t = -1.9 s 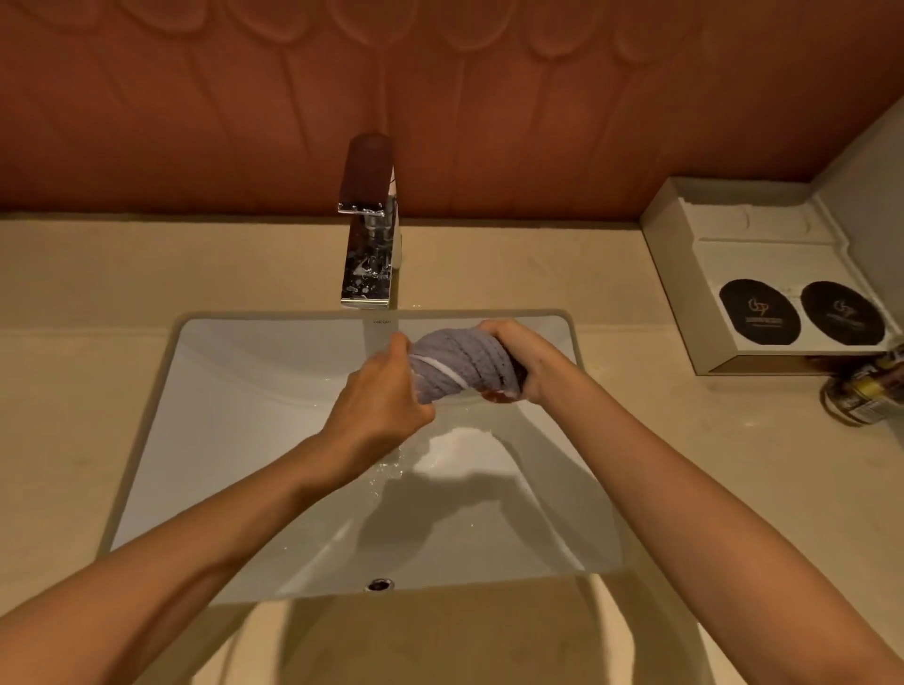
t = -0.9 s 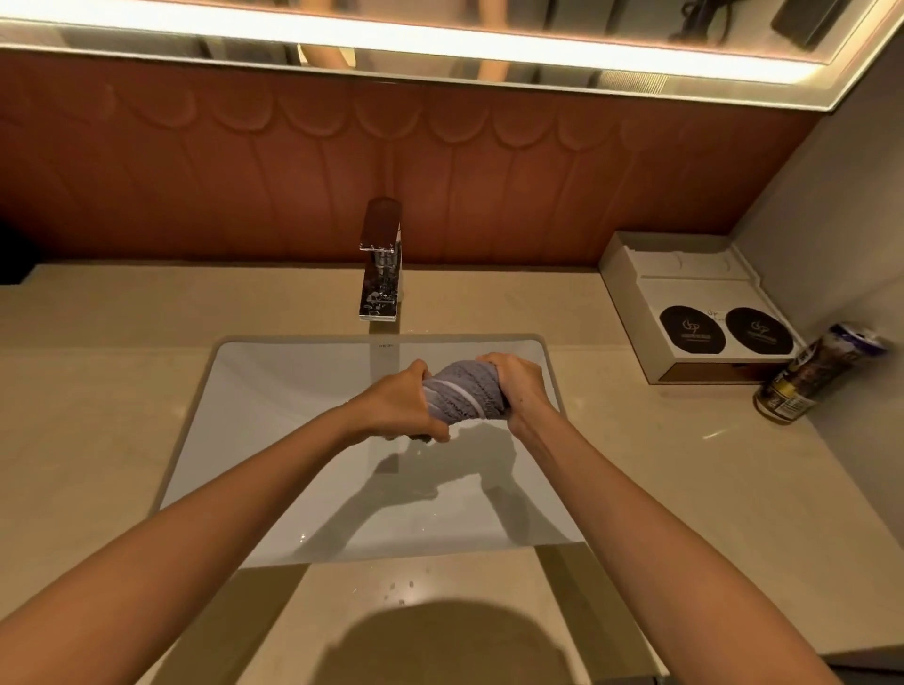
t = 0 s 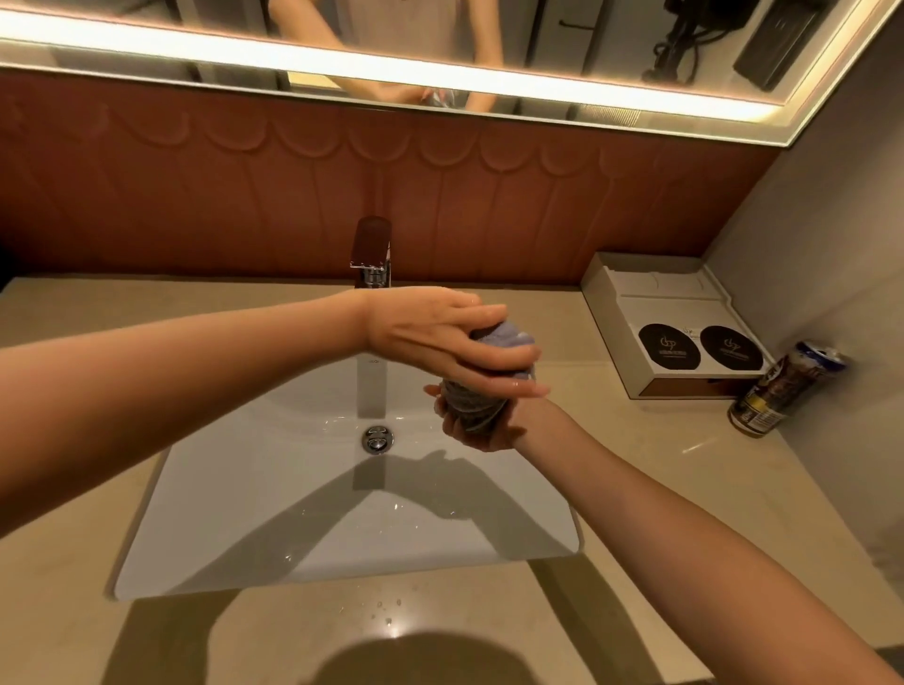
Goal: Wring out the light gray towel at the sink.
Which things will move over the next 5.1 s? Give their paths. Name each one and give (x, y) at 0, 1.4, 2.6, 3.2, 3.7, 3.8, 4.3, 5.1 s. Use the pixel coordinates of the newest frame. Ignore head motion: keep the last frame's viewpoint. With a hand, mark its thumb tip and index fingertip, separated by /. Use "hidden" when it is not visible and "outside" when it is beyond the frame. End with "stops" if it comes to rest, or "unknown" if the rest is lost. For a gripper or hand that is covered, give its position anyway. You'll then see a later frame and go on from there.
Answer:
light gray towel: (484, 379) (452, 361) (459, 402) (460, 377) (436, 390) (433, 392) (384, 409) hidden
left hand: (497, 340)/(547, 368) (422, 361)/(416, 345) (442, 453)/(442, 436) (471, 436)/(441, 408) (441, 439)/(419, 415) (437, 432)/(416, 414) (350, 418)/(356, 370) unknown
right hand: (462, 380)/(443, 393) (496, 343)/(493, 361) (475, 344)/(483, 368) (457, 344)/(467, 344) (434, 370)/(434, 372) (436, 370)/(430, 371) (415, 397)/(400, 400) unknown

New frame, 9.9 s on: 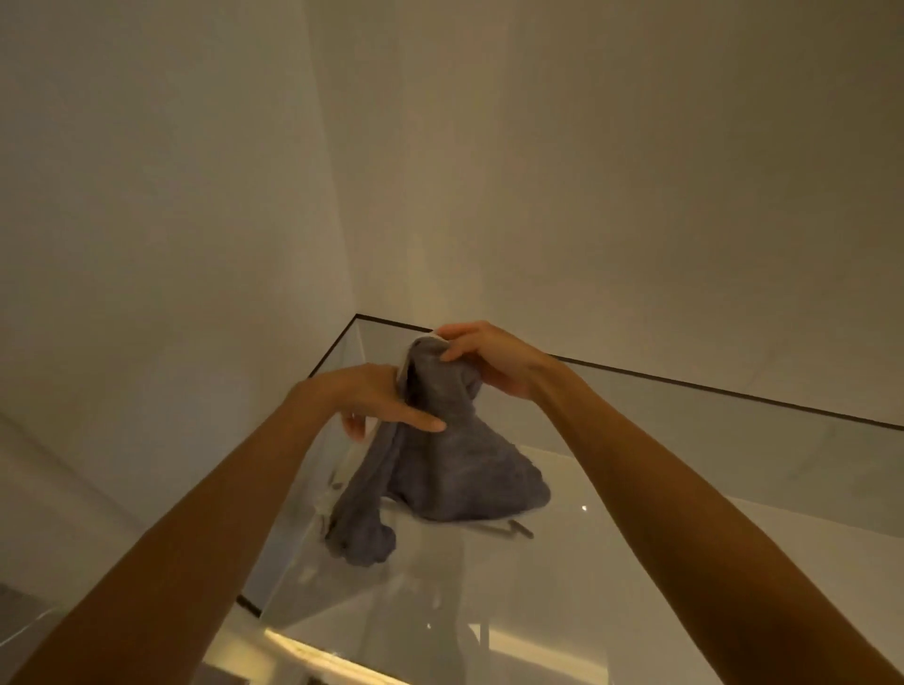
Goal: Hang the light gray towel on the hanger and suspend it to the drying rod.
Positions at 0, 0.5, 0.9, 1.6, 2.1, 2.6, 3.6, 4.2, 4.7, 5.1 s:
light gray towel: (438, 452) (319, 496) (374, 489) (399, 493) (424, 442) (466, 426) (767, 615) (738, 583) (746, 636) (689, 619)
white hanger with metal hook: (487, 527) (487, 527) (428, 464) (441, 488) (450, 393) (529, 303) outside outside outside outside
left hand: (447, 425)/(411, 405) (354, 439)/(346, 447) (409, 458)/(409, 454) (408, 498)/(388, 480) (433, 413)/(444, 410) (487, 306)/(491, 314) (708, 389)/(704, 404) (629, 358)/(553, 324) (839, 388)/(794, 332) (763, 367)/(753, 322)
right hand: (440, 361)/(427, 354) (417, 404)/(411, 413) (460, 474)/(464, 482) (459, 497)/(466, 496) (468, 418)/(471, 427) (566, 335)/(567, 360) outside outside outside outside

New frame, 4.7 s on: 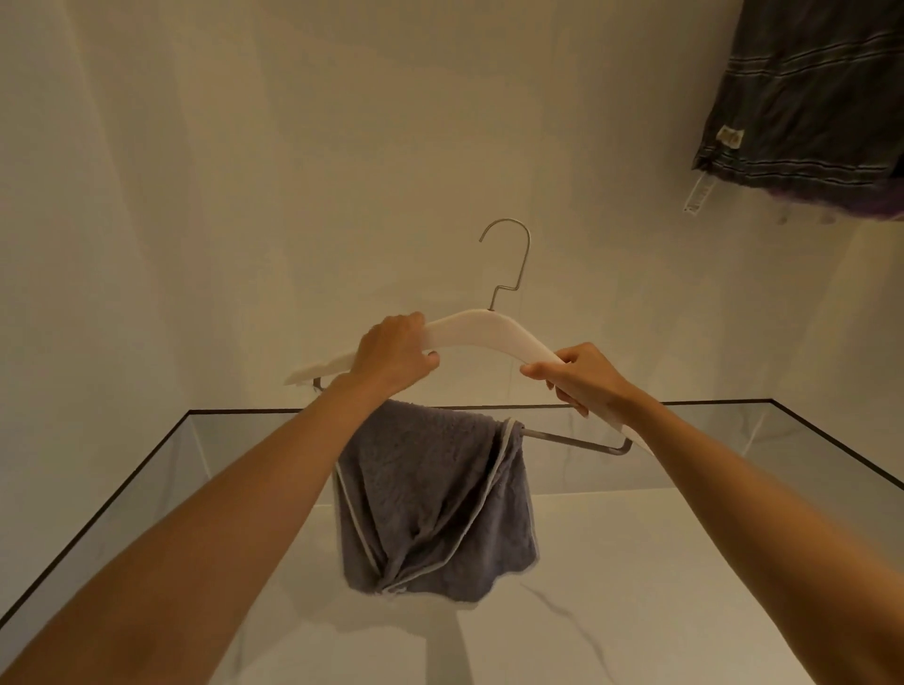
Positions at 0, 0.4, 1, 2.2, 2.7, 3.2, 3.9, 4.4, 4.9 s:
light gray towel: (432, 494) (419, 509) (425, 474) (470, 478) (473, 490) (493, 443) (500, 422) (491, 401) (531, 406)
white hanger with metal hook: (475, 339) (454, 330) (441, 332) (455, 333) (481, 337) (543, 275) (617, 276) (611, 274) (598, 244)
left hand: (439, 349)/(421, 328) (415, 348)/(413, 329) (404, 341)/(397, 320) (413, 338)/(406, 317) (442, 333)/(429, 311) (423, 399)/(397, 392) (424, 326)/(416, 343) (411, 336)/(405, 351) (445, 402)/(422, 408)
right hand: (524, 370)/(536, 382) (521, 376)/(544, 388) (522, 384)/(508, 385) (599, 413)/(608, 404) (501, 352)/(524, 338) (576, 297)/(585, 302) (642, 299)/(654, 300) (633, 294)/(650, 298) (624, 256)/(641, 264)

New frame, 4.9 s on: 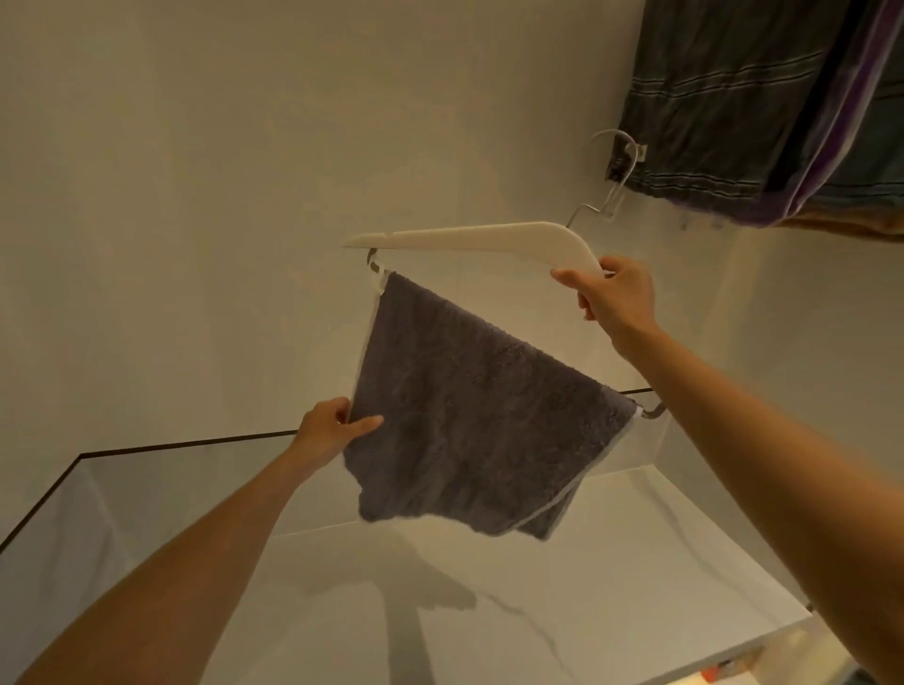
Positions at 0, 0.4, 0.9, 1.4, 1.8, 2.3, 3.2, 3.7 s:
light gray towel: (473, 417) (503, 412) (551, 297) (645, 130) (642, 73) (627, 54) (665, 70) (654, 67)
white hanger with metal hook: (528, 254) (533, 202) (612, 28) outside outside outside outside outside
left hand: (384, 421)/(360, 430) (403, 344)/(384, 328) (449, 108)/(454, 137) outside outside outside (540, 30)/(543, 57) (532, 131)/(531, 150)
right hand: (553, 265)/(569, 272) (563, 210)/(589, 204) (642, 44)/(683, 36) outside outside outside outside (744, 111)/(774, 104)

